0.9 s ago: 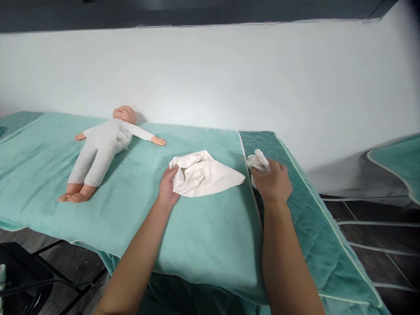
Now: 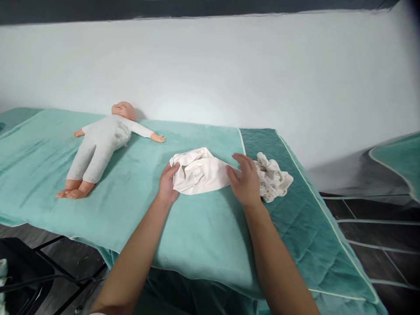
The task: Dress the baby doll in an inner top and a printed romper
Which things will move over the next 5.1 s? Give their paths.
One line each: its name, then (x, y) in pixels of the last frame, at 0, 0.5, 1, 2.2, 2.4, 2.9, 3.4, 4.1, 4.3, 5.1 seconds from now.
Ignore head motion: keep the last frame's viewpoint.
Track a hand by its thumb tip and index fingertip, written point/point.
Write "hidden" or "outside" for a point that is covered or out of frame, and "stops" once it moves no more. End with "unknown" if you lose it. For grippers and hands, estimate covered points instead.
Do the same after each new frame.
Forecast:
white printed long-sleeved baby top: (200, 172) (195, 174) (186, 193) (187, 221) (189, 194) (184, 192) (186, 181) (189, 166) (189, 168) (185, 169)
left hand: (182, 163)/(183, 159) (182, 166)/(177, 156) (191, 163)/(195, 169) (141, 171)/(138, 169) (136, 165)/(141, 160) (167, 177)/(166, 170) (169, 163)/(165, 152) (172, 149)/(167, 141) (171, 151)/(167, 143) (171, 192)/(171, 193)
right hand: (229, 167)/(231, 156) (212, 176)/(213, 182) (194, 165)/(190, 154) unknown

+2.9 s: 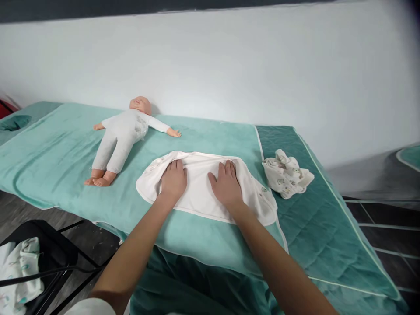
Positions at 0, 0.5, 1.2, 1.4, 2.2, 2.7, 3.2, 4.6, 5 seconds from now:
white printed long-sleeved baby top: (200, 185) (202, 174) (204, 161) (204, 162) (203, 163) (207, 163) (210, 162) (214, 164) (214, 162)
left hand: (184, 170)/(183, 163) (186, 157)/(181, 146) (188, 144)/(183, 135) (187, 146)/(183, 137) (189, 184)/(189, 185) (155, 160)/(152, 159) (188, 173)/(192, 170) (161, 152)/(160, 154) (181, 170)/(180, 172)
right hand: (211, 174)/(219, 164) (214, 163)/(223, 149) (218, 150)/(224, 139) (217, 150)/(222, 143) (224, 186)/(226, 191) (185, 154)/(186, 146) (192, 152)/(188, 143) (195, 151)/(195, 148) (193, 149)/(195, 144)

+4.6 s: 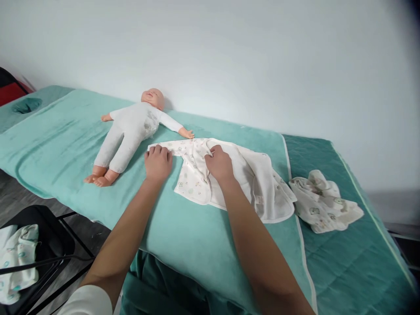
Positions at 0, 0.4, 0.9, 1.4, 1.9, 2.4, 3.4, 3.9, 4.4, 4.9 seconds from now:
white printed long-sleeved baby top: (230, 175) (230, 174) (236, 174) (231, 174) (224, 175) (224, 174) (217, 175) stops
left hand: (170, 153)/(169, 155) (191, 179)/(189, 180) (199, 199)/(194, 190) (184, 186)/(183, 188) (165, 177)/(154, 169) (151, 174)/(148, 168) (203, 197)/(199, 198) (204, 196)/(196, 201) stops
right hand: (209, 156)/(209, 152) (207, 154)/(210, 148) (213, 152)/(213, 148) (196, 151)/(197, 141) (186, 160)/(184, 151) (186, 159)/(184, 150) (275, 166)/(271, 158) (290, 172)/(291, 176) (271, 171)/(268, 163) (242, 180)/(239, 178)

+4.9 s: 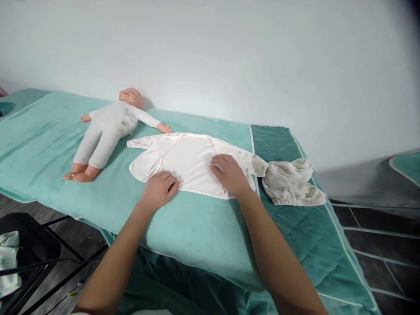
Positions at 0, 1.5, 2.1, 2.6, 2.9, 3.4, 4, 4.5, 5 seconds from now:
baby doll with white cloth body: (114, 123) (114, 123) (114, 123) (114, 123) (116, 124) (159, 130) (194, 151) (199, 160) (202, 167)
white printed long-sleeved baby top: (194, 164) (190, 163) (186, 169) (186, 169) (186, 169) (186, 169) (186, 169) (170, 174) (172, 168)
left hand: (178, 182)/(174, 188) (171, 174)/(168, 184) (158, 178)/(155, 190) (89, 141)/(88, 137) (97, 130)/(106, 136) (141, 142)/(148, 139) (175, 150)/(180, 161) (168, 150)/(169, 146) (152, 143)/(153, 142)
right hand: (212, 166)/(211, 165) (199, 174)/(201, 162) (191, 205)/(192, 184) (144, 124)/(153, 116) (130, 105)/(141, 106) (165, 99)/(181, 94) (200, 118)/(209, 111) (160, 138)/(164, 134) (161, 145)/(171, 145)

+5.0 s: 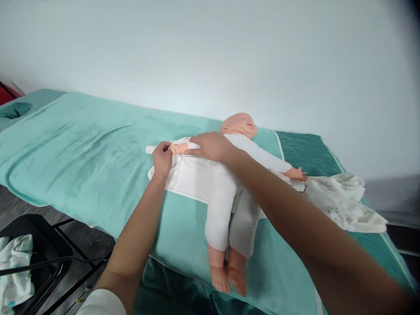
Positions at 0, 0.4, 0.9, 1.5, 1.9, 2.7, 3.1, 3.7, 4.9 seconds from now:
baby doll with white cloth body: (233, 179) (237, 164) (233, 163) (230, 163) (228, 161) (217, 162) (210, 159) (209, 160) (206, 155)
white printed long-sleeved baby top: (192, 176) (194, 178) (193, 175) (193, 181) (190, 177) (206, 173) (197, 162) (194, 161) (254, 190)
left hand: (172, 148)/(173, 147) (184, 147)/(184, 151) (185, 149)/(186, 151) (204, 141)/(204, 145) (204, 142)/(204, 141) (233, 147)/(234, 144) (173, 171)/(177, 162) (145, 153)/(146, 141) (256, 155)/(263, 152)
right hand: (185, 152)/(194, 151) (188, 146)/(192, 143) (253, 142)/(255, 138) (256, 155)/(258, 147) unknown

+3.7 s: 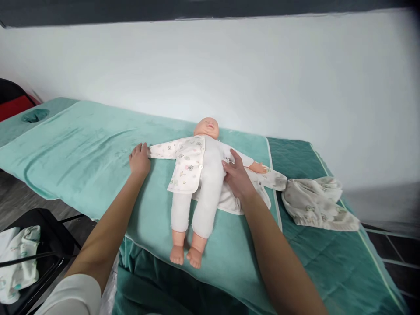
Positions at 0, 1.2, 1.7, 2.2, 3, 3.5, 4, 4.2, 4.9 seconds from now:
baby doll with white cloth body: (201, 162) (199, 157) (196, 154) (197, 157) (201, 167) stops
white printed long-sleeved baby top: (190, 163) (241, 190) hidden hidden (200, 162) (201, 164) (199, 166) (197, 165) (200, 161)
left hand: (144, 154)/(146, 143) (242, 158)/(249, 155) (235, 151)/(242, 150) (238, 159)/(241, 151) (174, 174)/(176, 171) (176, 191)/(177, 187) (164, 191)/(167, 187) (167, 179)/(169, 174) (183, 150)/(183, 154)
right hand: (222, 160)/(230, 149) (270, 173)/(277, 159) unknown

